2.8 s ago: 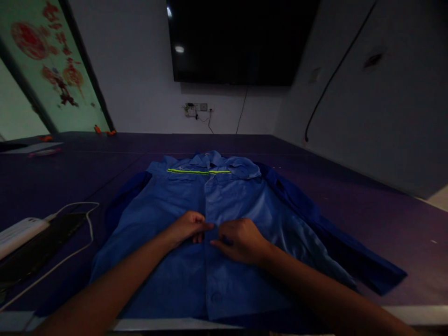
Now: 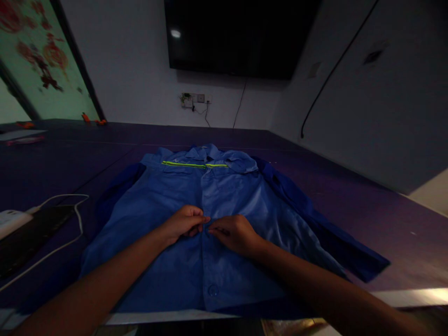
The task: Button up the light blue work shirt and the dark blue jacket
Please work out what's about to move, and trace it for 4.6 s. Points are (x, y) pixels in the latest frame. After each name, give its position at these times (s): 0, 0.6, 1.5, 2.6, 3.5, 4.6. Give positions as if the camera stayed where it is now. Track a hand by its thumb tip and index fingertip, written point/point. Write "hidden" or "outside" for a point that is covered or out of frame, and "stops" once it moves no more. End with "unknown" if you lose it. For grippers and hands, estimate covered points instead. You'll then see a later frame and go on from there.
left hand: (213, 219)/(201, 226) (212, 217)/(201, 227) (214, 219)/(203, 228) (214, 223)/(197, 231) (215, 223)/(202, 236) (210, 288)/(198, 278)
right hand: (212, 233)/(209, 234) (211, 231)/(210, 231) (209, 230)/(216, 227) (211, 229)/(215, 228) (213, 223)/(215, 226) (210, 312)/(224, 289)

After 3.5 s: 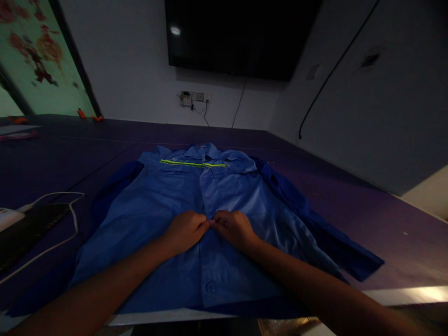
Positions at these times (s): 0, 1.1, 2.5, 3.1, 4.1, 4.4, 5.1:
left hand: (213, 222)/(200, 236) (208, 288)/(196, 278) (212, 234)/(202, 235) (212, 231)/(199, 233) (216, 230)/(203, 242) (212, 268)/(223, 267) (196, 202)/(196, 195)
right hand: (211, 223)/(213, 225) (207, 312)/(222, 289) (207, 253)/(207, 253) (205, 249)/(205, 250) (204, 258)/(218, 244) (212, 263)/(228, 261) (218, 208)/(214, 199)

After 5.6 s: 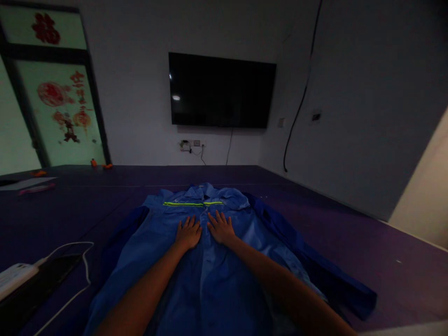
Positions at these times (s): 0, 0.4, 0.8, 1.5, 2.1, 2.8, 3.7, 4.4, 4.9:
light blue work shirt: (205, 257) (205, 247) stops
left hand: (202, 228)/(201, 222) (205, 212)/(203, 208) (204, 207)/(198, 205) (205, 208)/(204, 203) (203, 209)/(205, 205) (198, 203)/(202, 200) stops
right hand: (208, 224)/(209, 215) (205, 208)/(208, 204) (212, 205)/(213, 203) (206, 199)/(207, 204) (209, 206)/(206, 201) (207, 203)/(204, 200) (206, 202)/(202, 202) stops

